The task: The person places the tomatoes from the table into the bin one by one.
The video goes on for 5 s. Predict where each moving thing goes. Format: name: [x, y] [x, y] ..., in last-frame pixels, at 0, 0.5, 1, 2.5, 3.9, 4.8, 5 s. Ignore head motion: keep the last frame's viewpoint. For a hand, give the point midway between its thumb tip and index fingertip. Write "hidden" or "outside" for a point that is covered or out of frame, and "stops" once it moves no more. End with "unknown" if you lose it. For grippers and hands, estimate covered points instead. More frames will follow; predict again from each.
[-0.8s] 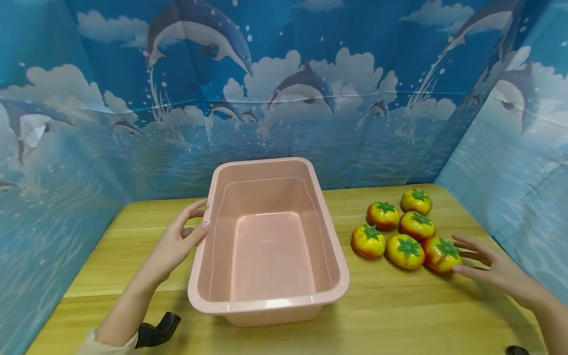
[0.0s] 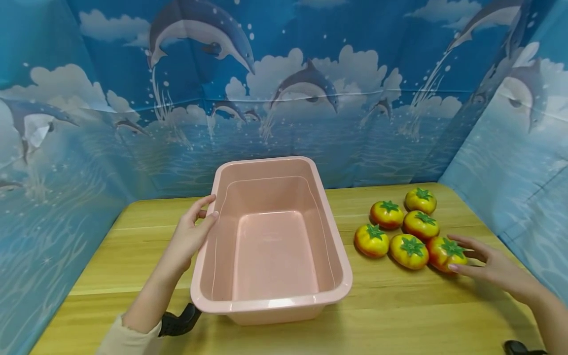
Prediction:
yellow-red toy tomato: [446, 254] [449, 253] [446, 230] [354, 174] [295, 178] [264, 194] [266, 197]
right hand: [457, 247] [459, 247] [458, 222] [366, 170] [306, 174] [277, 189] [278, 192]

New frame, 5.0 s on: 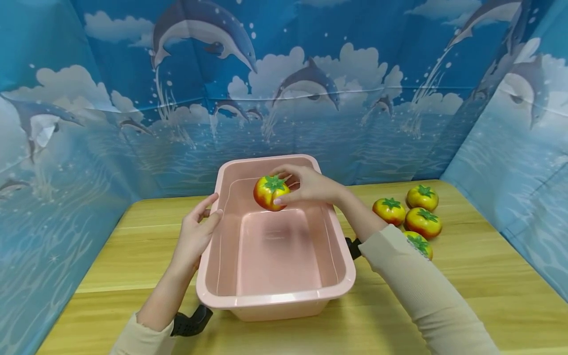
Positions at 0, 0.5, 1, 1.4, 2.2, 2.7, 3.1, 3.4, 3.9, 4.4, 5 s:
yellow-red toy tomato: [272, 193] [287, 242] stops
right hand: [280, 189] [282, 192] [313, 177] [360, 178] [422, 198] [438, 208] [439, 214] [438, 217] [436, 220] [436, 220] [442, 217]

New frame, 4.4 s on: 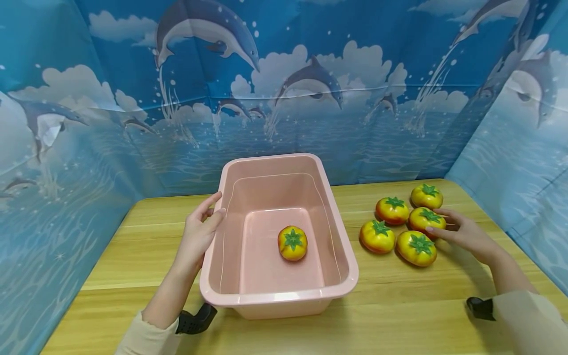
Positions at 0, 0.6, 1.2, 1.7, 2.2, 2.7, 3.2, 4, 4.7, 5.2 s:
yellow-red toy tomato: [427, 222] [432, 220] [431, 209] [419, 201] [401, 193] [384, 188] [371, 182] [352, 176] [330, 174] [317, 174]
right hand: [440, 219] [446, 217] [446, 206] [434, 197] [417, 188] [399, 183] [386, 177] [366, 171] [345, 168] [334, 168]

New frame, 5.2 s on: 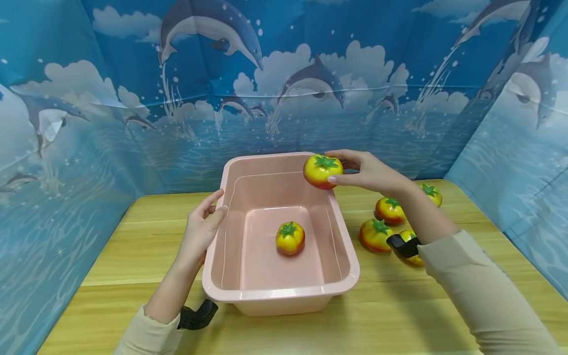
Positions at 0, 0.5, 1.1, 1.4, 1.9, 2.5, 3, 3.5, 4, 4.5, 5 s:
yellow-red toy tomato: [323, 172] [316, 175] [290, 214] stops
right hand: [336, 167] [329, 170] [333, 171] [346, 172] [384, 177] [416, 192] [420, 206] [423, 218] [425, 229] [425, 236] [425, 239]

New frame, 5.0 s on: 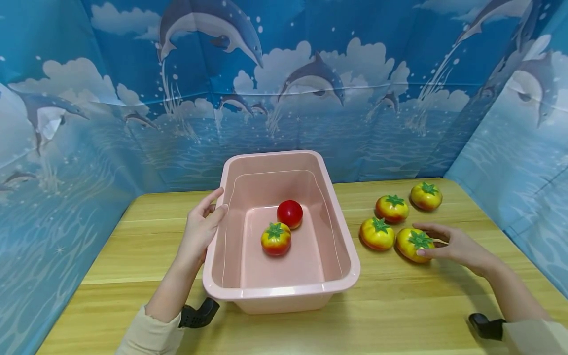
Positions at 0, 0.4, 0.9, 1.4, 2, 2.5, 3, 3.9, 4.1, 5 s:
yellow-red toy tomato: [414, 245] [417, 241] [417, 228] [404, 207] [377, 192] [357, 186] [340, 186] [319, 191] [317, 194] [297, 277]
right hand: [425, 238] [427, 234] [428, 221] [417, 199] [388, 184] [369, 177] [351, 178] [329, 184] [327, 187] [350, 184]

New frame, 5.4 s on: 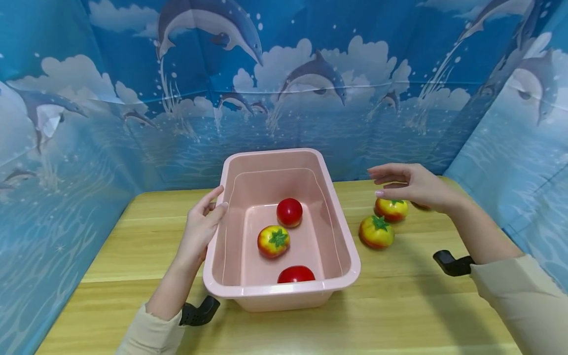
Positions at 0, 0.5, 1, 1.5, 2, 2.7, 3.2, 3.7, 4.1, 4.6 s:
yellow-red toy tomato: [422, 205] [422, 205] [422, 205] [422, 205] [422, 205] [420, 189] [424, 188] [419, 182] [401, 177] [377, 178]
right hand: [382, 181] [417, 182] [435, 183] [445, 182] [443, 188] [439, 190] [443, 187] [437, 181] [427, 174] [406, 172]

